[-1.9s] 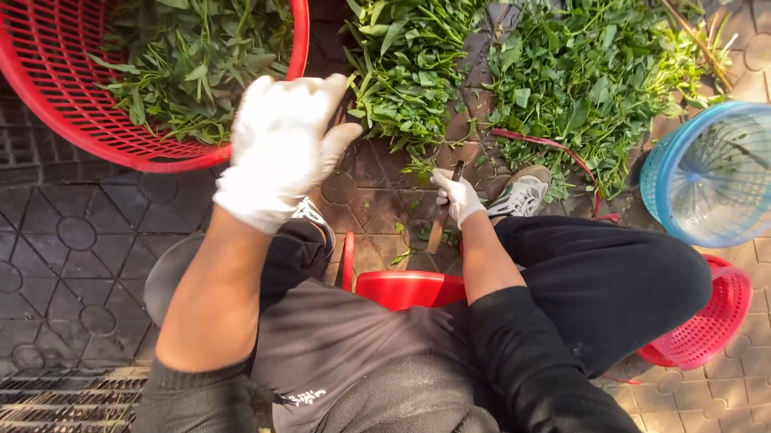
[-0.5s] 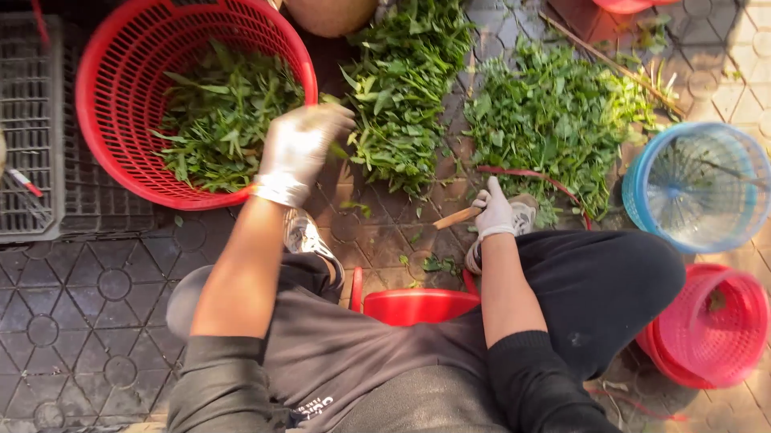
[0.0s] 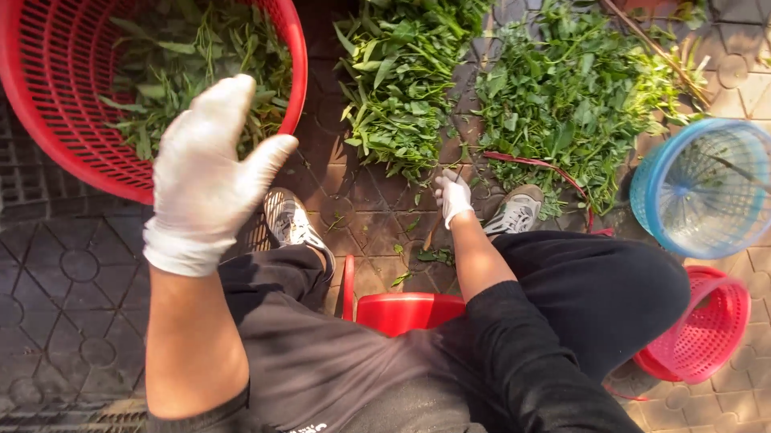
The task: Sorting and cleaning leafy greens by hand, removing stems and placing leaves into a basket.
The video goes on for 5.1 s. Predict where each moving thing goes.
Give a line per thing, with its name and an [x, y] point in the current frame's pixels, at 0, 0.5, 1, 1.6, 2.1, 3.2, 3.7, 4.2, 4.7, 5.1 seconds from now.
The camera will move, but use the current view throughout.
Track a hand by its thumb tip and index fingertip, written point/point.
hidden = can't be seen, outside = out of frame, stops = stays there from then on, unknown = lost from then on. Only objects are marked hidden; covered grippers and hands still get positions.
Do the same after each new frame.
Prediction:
knife with wooden handle: [454, 212] [445, 209] [455, 216] [441, 219] [445, 219] hidden [454, 213] [453, 194] [453, 200] [454, 205]
leafy green sprig: hidden [411, 181] [430, 180] [400, 188] [386, 169] hidden hidden hidden hidden hidden
leafy green sprig: hidden hidden hidden hidden hidden [406, 142] [424, 143] [333, 122] hidden hidden
left hand: [284, 137]/[241, 76] [361, 146]/[344, 105] [430, 175]/[427, 165] [407, 183]/[409, 173] [387, 141]/[383, 136] [372, 146]/[364, 122] [409, 152]/[400, 147] [325, 148]/[320, 146] [334, 132]/[300, 103] [414, 180]/[413, 158]
right hand: [443, 178]/[445, 169] [438, 170]/[440, 167] [467, 163]/[456, 156] [453, 150]/[451, 147] [475, 149]/[454, 145] [447, 162]/[446, 166] [489, 156]/[450, 151] [497, 144]/[481, 150] [424, 154]/[422, 152] [437, 173]/[434, 168]

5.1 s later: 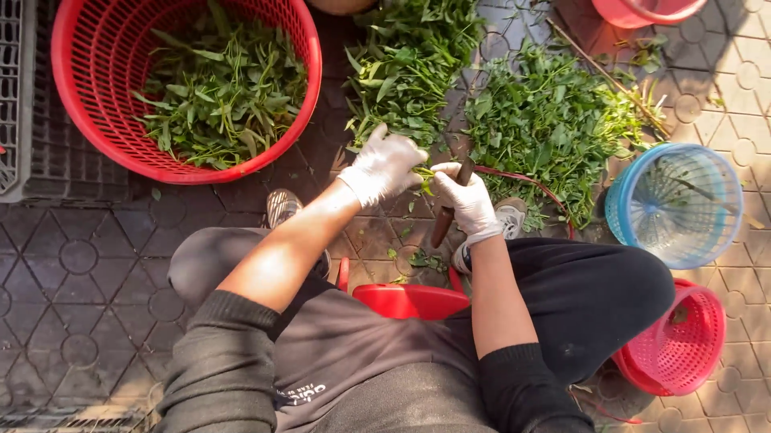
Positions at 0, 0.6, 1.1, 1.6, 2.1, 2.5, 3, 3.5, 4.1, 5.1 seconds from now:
knife with wooden handle: [452, 204] hidden hidden [445, 215] [432, 207] [425, 203] [416, 206] hidden hidden [456, 215]
small bunch of leafy greens: hidden hidden hidden hidden hidden hidden hidden [382, 162] hidden [418, 180]
left hand: [416, 180]/[416, 161] [320, 148]/[295, 114] [358, 163]/[348, 120] [417, 158]/[407, 160] [455, 184]/[448, 186] [214, 104]/[188, 109] [316, 172]/[297, 119] [349, 163]/[342, 126] [331, 183]/[326, 144] [408, 187]/[414, 168]
right hand: [436, 174]/[434, 171] [439, 185]/[436, 176] [424, 181]/[422, 184] [462, 154]/[434, 157] unknown

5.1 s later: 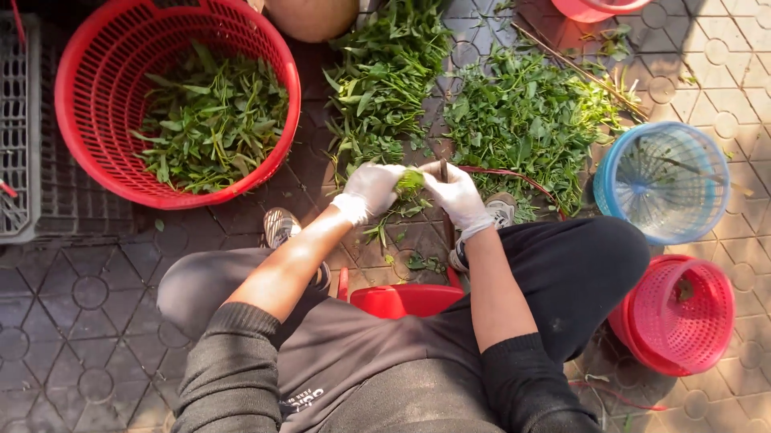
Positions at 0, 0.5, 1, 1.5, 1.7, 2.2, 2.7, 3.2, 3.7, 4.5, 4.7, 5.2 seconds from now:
knife with wooden handle: [446, 210] [413, 218] [413, 222] hidden hidden hidden [440, 205] [416, 211] [443, 212] [421, 170] [409, 177] [418, 190]
small bunch of leafy greens: [407, 183] [386, 173] [397, 173] hidden hidden hidden hidden hidden hidden hidden hidden hidden
leafy green sprig: hidden hidden hidden hidden hidden [364, 211] [413, 176] [386, 175] [243, 106] hidden hidden hidden
left hand: [399, 191]/[403, 173] [393, 178]/[387, 173] [401, 189]/[394, 190] [235, 144]/[158, 105] [264, 148]/[219, 118] [340, 163]/[330, 142] [395, 176]/[397, 179] [372, 177]/[373, 175] [255, 141]/[203, 90] [371, 130]/[355, 122] [356, 115]/[352, 131] [238, 115]/[183, 74]
right hand: [420, 171]/[420, 168] [400, 172]/[400, 153] [417, 153]/[413, 154] [403, 215]/[401, 212] [397, 219]/[395, 215] [395, 220]/[403, 218] [433, 163]/[437, 162] [406, 161]/[401, 150] [467, 163]/[464, 168] [401, 146]/[393, 139] [372, 147]/[360, 133] [397, 206]/[400, 207]

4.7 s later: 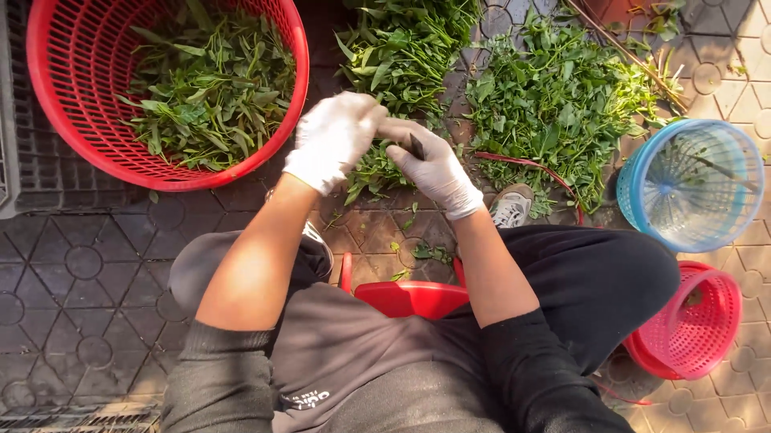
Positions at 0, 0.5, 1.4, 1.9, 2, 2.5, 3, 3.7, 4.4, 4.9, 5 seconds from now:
knife with wooden handle: [431, 180] [438, 193] [449, 210] [443, 189] [444, 191] hidden hidden [445, 196] [428, 210] [440, 198] [443, 195]
leafy green sprig: hidden hidden hidden hidden hidden hidden hidden [392, 173] [400, 195] [189, 70] hidden
left hand: [376, 105]/[369, 121] [238, 101]/[172, 49] [397, 154]/[396, 164] [347, 162]/[339, 167] [289, 127]/[260, 113] [321, 149]/[292, 106] [359, 150]/[342, 120] [358, 150]/[351, 130] [415, 175]/[412, 183] [269, 114]/[227, 86] [309, 124]/[275, 113]
right hand: [391, 143]/[379, 126] [407, 191]/[410, 192] [481, 149]/[444, 146] [483, 132]/[471, 135] [480, 147]/[469, 151] [416, 154]/[424, 152] [419, 188]/[424, 180] [420, 166]/[421, 159] [430, 147]/[429, 135] [414, 165]/[426, 164] [413, 165]/[415, 162]

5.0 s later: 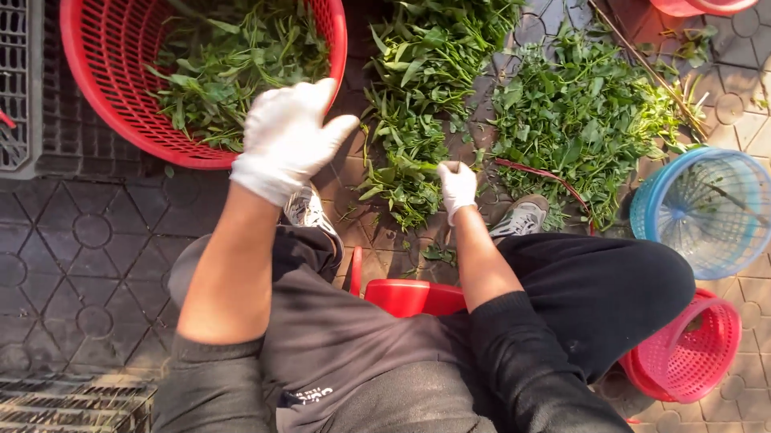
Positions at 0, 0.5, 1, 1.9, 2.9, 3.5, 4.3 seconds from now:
knife with wooden handle: [476, 199] [489, 189] [464, 221] [463, 172] hidden hidden [465, 222]
small bunch of leafy greens: [412, 166] [443, 167] [449, 155] [429, 124] [292, 86] hidden hidden
left hand: [354, 115]/[322, 100] [445, 158]/[452, 147] [450, 158]/[449, 161] [434, 73]/[425, 79] [271, 16]/outside [373, 118]/[353, 63] [425, 192]/[436, 155]
right hand: [440, 165]/[441, 163] [470, 161]/[467, 153] [467, 152]/[461, 140] [438, 158]/[442, 147] [459, 164]/[460, 161] [423, 212]/[431, 212] [436, 197]/[436, 193]

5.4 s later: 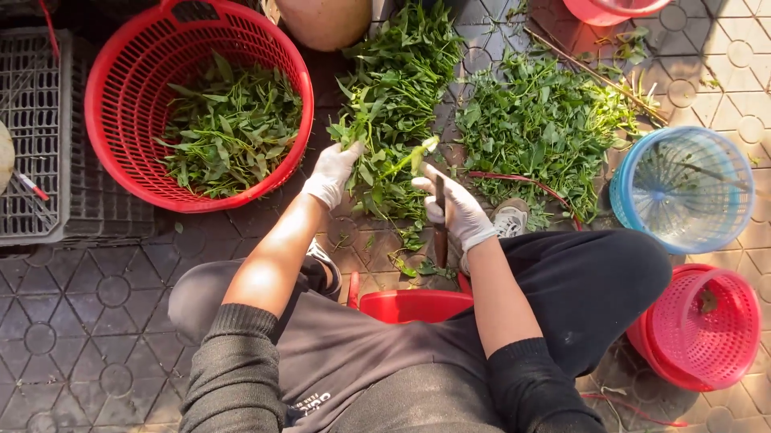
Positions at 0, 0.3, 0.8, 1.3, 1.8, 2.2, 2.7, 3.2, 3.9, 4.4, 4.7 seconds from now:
knife with wooden handle: [440, 219] [433, 212] [433, 219] [430, 210] [428, 200] [426, 193] [434, 196] [441, 199] [437, 221] hidden hidden
small bunch of leafy greens: [379, 156] [381, 175] [409, 162] hidden hidden hidden hidden hidden hidden hidden hidden
leafy green sprig: hidden hidden hidden hidden [394, 235] [358, 146] hidden hidden hidden hidden hidden
leafy green sprig: hidden hidden hidden hidden hidden hidden hidden [403, 184] [393, 197] hidden hidden
left hand: [360, 143]/[354, 148] [382, 149]/[357, 150] [418, 184]/[409, 168] [234, 132]/[168, 98] [339, 163]/[316, 127] [338, 155]/[339, 161] [279, 149]/[252, 114] [391, 164]/[383, 158] [384, 183]/[383, 188] [301, 145]/[275, 117] [339, 162]/[321, 128]
right hand: [446, 183]/[422, 163] [435, 166]/[419, 161] [452, 153]/[447, 158] [434, 203]/[433, 199] [404, 223]/[403, 225] [401, 166]/[400, 153] [437, 210]/[444, 200] [427, 171]/[427, 163] [455, 150]/[456, 155] [459, 199]/[459, 201] [438, 194]/[442, 191]

